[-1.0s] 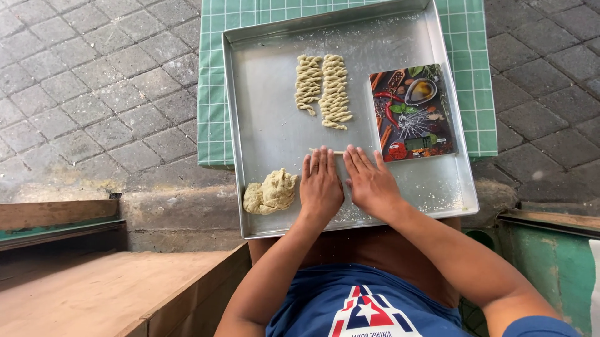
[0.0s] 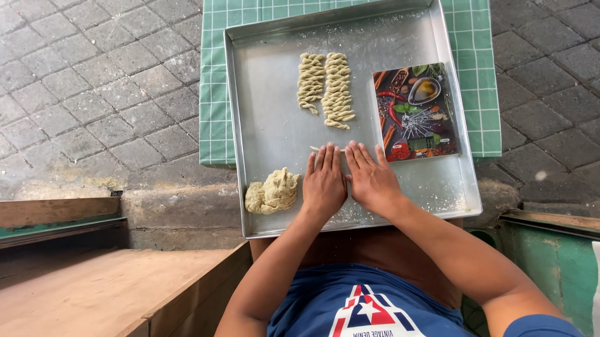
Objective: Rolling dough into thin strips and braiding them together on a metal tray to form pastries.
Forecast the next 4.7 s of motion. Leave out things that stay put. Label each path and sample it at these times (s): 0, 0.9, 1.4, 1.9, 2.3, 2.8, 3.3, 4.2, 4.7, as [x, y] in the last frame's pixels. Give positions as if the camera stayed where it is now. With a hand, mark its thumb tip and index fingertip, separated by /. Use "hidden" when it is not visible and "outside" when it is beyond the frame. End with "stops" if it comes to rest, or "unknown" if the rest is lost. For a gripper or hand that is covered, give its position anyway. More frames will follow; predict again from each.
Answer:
thin dough strip: [342, 151] [341, 153] [343, 153] [346, 157] [342, 154] [347, 162] [337, 160] [336, 170] [345, 185]
left hand: [347, 177]/[336, 149] [328, 176]/[326, 147] [346, 178]/[338, 149] [342, 180]/[340, 151] [339, 180]/[338, 153] [343, 183]/[339, 156] [315, 165]/[315, 166] [336, 178]/[332, 168] [343, 190]/[339, 172]
right hand: [346, 173]/[347, 150] [348, 173]/[352, 152] [346, 173]/[346, 150] [345, 177]/[351, 154] [346, 181]/[346, 157] [350, 181]/[353, 158] [353, 163]/[357, 164] [338, 185]/[338, 175] [352, 181]/[350, 180]

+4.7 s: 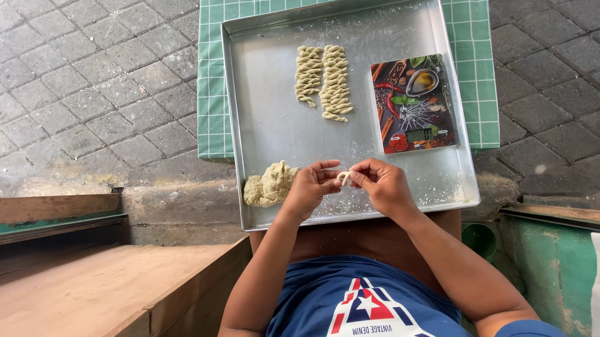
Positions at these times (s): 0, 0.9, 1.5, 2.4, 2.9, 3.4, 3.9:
thin dough strip: [344, 177] [345, 177] [345, 173] [345, 170] [338, 133] [306, 112] [306, 101]
left hand: [342, 182]/[339, 164] [344, 186]/[340, 175] [347, 181]/[340, 173] [340, 173]/[337, 167] [328, 134]/[326, 135] [298, 113]/[299, 110] [293, 105]/[297, 107]
right hand: [351, 172]/[349, 172] [357, 173]/[356, 171] [358, 170]/[356, 168] [358, 167]/[356, 168] [342, 132]/[349, 133] [310, 110]/[317, 113] [320, 92]/[324, 101]

